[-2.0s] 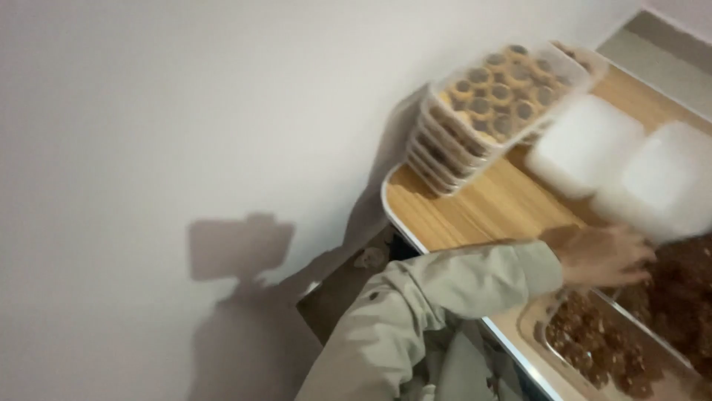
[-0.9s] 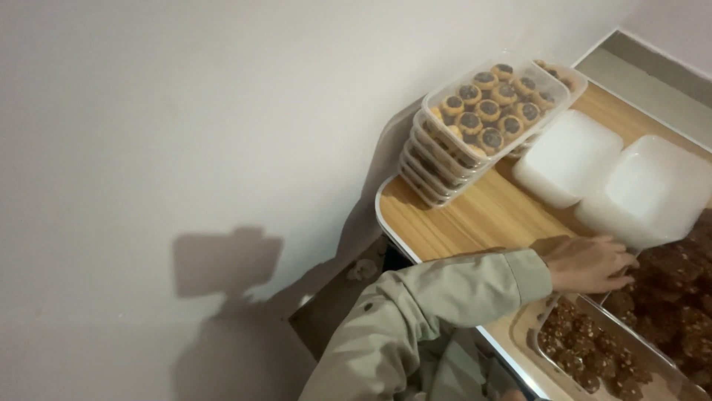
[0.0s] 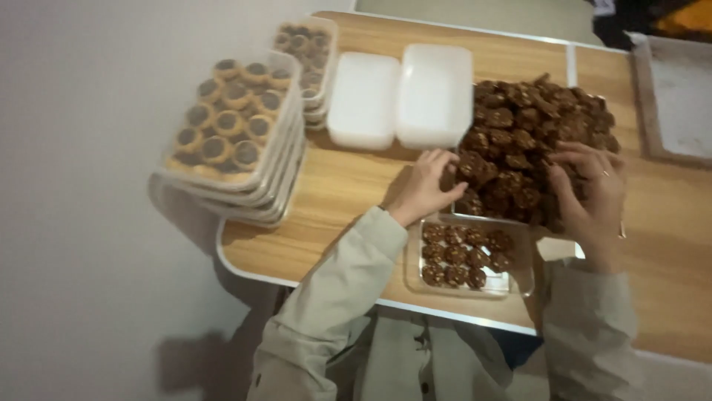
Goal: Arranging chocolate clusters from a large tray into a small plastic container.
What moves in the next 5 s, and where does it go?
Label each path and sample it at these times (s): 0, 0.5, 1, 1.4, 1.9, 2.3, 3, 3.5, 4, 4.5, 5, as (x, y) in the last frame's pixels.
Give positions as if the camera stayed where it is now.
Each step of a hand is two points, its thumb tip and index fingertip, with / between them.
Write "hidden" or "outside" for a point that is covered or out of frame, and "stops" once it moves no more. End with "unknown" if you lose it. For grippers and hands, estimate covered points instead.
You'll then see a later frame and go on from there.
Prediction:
left hand: (467, 185)/(458, 167) (469, 167)/(467, 155) (474, 171)/(474, 160) (472, 169)/(473, 149) (465, 174)/(466, 148) (460, 174)/(458, 155) (454, 172)/(448, 159) (455, 168)/(449, 154) (453, 160)/(456, 152) (461, 167)/(458, 153) (475, 175)/(471, 158)
right hand: (557, 165)/(556, 162) (510, 173)/(511, 163) (494, 176)/(494, 166) (527, 160)/(533, 160) (529, 160)/(545, 170) (511, 173)/(525, 172) (479, 172)/(485, 165) (479, 158)/(483, 152) (513, 151)/(509, 153) (513, 150)/(513, 150) (526, 144)/(524, 150)

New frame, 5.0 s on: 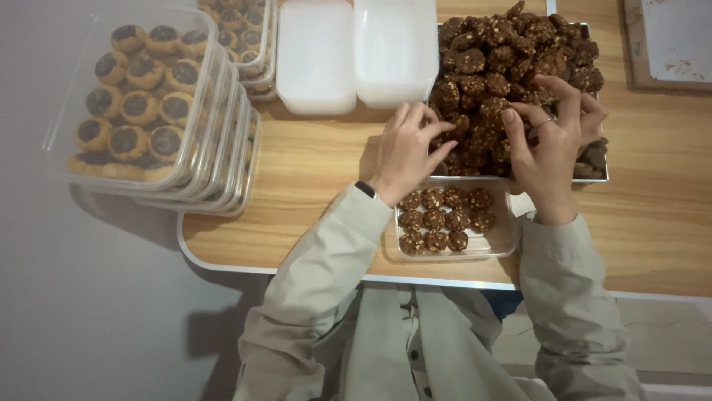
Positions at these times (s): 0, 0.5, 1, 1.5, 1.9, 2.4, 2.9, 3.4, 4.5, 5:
left hand: (456, 145)/(450, 127) (452, 136)/(445, 127) (457, 153)/(442, 143) (444, 131)/(441, 125) (436, 129)/(436, 126) (434, 130)/(430, 128) (436, 131)/(419, 135) (438, 132)/(420, 137) (453, 137)/(443, 128) (458, 140)/(446, 131)
right hand: (508, 106)/(507, 112) (506, 110)/(505, 118) (551, 97)/(548, 104) (515, 109)/(522, 105) (463, 147)/(469, 147) (449, 150)/(470, 157) (446, 150)/(468, 156) (443, 154)/(464, 155) (477, 117)/(483, 120) (576, 96)/(565, 93)

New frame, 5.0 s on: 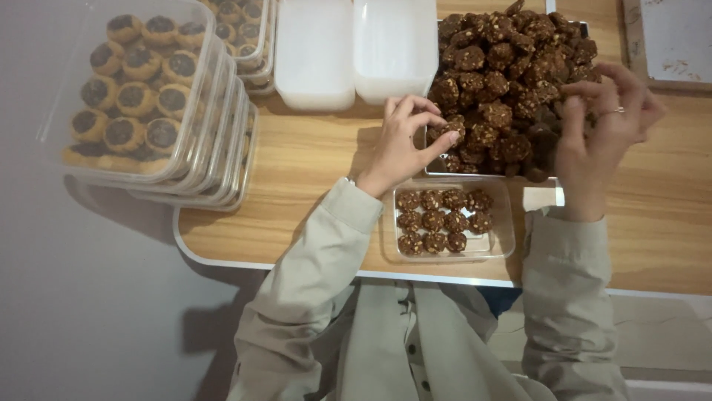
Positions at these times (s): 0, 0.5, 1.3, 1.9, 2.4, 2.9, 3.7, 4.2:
round nutty chocolate cluster: (452, 127) (457, 131) (470, 158) (485, 221) (478, 243) (475, 243) (477, 241) (482, 241)
left hand: (458, 138)/(446, 129) (460, 144)/(455, 136) (468, 159)/(460, 158) (453, 137)/(453, 132) (453, 138)/(454, 131) (454, 136)/(455, 129) (458, 140)/(458, 133) (458, 141)/(458, 131)
right hand: (576, 94)/(566, 92) (463, 159)/(474, 125) (467, 173)/(470, 145) (495, 236)/(486, 204) (486, 258)/(475, 238) (498, 252)/(482, 236) (487, 251)/(465, 235) (495, 248)/(474, 236)

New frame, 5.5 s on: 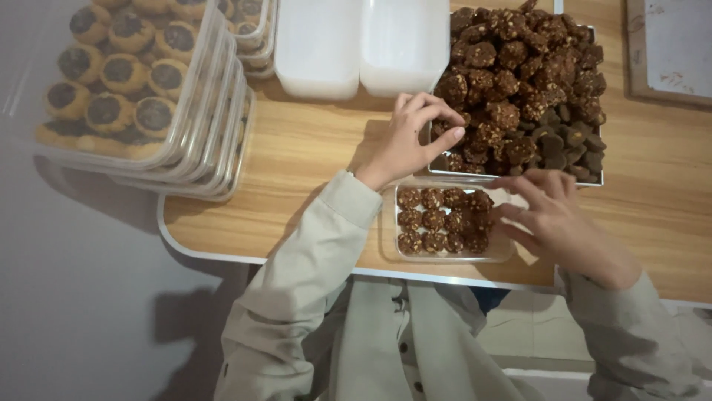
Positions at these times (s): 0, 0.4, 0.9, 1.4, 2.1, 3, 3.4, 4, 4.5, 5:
left hand: (464, 134)/(462, 124) (462, 135)/(461, 125) (462, 134)/(460, 126) (453, 120)/(455, 105) (449, 112)/(449, 91) (443, 151)/(447, 136) (447, 142)/(446, 131) (443, 138)/(440, 129) (443, 154)/(441, 136) (441, 132)/(441, 126)
right hand: (498, 232)/(489, 222) (490, 226)/(488, 216) (482, 231)/(480, 222) (534, 113)/(532, 100) (563, 93)/(568, 76) (501, 115)/(496, 105) (481, 153)/(485, 143) (453, 154)/(464, 149) (471, 132)/(477, 126) (463, 123)/(472, 123)

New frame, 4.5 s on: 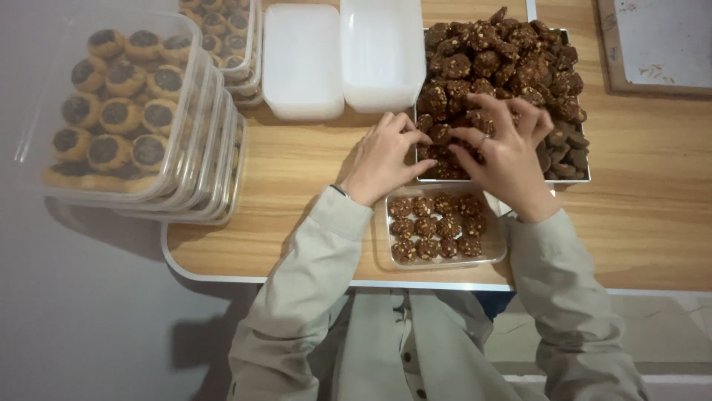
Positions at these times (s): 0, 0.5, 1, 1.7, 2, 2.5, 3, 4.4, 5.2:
round nutty chocolate cluster: (441, 134) (438, 132) (442, 137) (444, 136) (475, 118) (477, 118) (478, 119) (492, 109) (487, 113)
left hand: (430, 164)/(427, 148) (426, 143)/(426, 138) (443, 153)/(436, 131) (443, 150)/(434, 134) (441, 133)/(441, 130) (442, 135)/(443, 128) (443, 137)/(445, 129) (418, 114)/(419, 114) (414, 113)/(419, 110)
right hand: (453, 142)/(458, 135) (446, 133)/(454, 133) (458, 127)/(456, 127) (441, 152)/(452, 122) (468, 133)/(481, 107) (468, 130)/(485, 102) (471, 130)/(487, 104) (483, 115)/(506, 97) (477, 119)/(500, 97)

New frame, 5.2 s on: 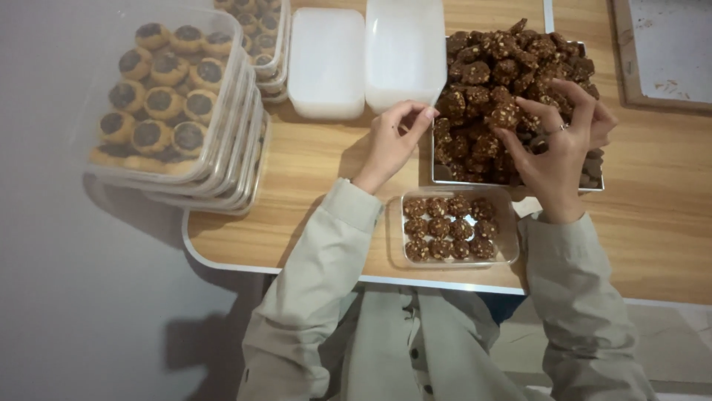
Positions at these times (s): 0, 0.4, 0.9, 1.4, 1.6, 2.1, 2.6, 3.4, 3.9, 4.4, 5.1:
round nutty chocolate cluster: (505, 116) (499, 118) (501, 117) (501, 116) (503, 116) (486, 128) (433, 188) (419, 208) stops
left hand: (433, 113)/(437, 111) (431, 110)/(437, 111) (444, 129)/(442, 107) (449, 128)/(451, 92) (446, 122)/(446, 87) (439, 110)/(428, 78) (433, 108)/(422, 84) (432, 108)/(422, 90) (430, 107)/(424, 94) (430, 107)/(424, 99) (429, 109)/(426, 101)
right hand: (495, 121)/(519, 100) (486, 130)/(512, 108) (489, 126)/(514, 106) (491, 125)/(517, 104) (495, 123)/(516, 102) (479, 141)/(497, 113) (442, 201)/(430, 178) (433, 216)/(412, 197) (429, 216)/(409, 196) (428, 216)/(412, 196) (428, 218)/(419, 204)

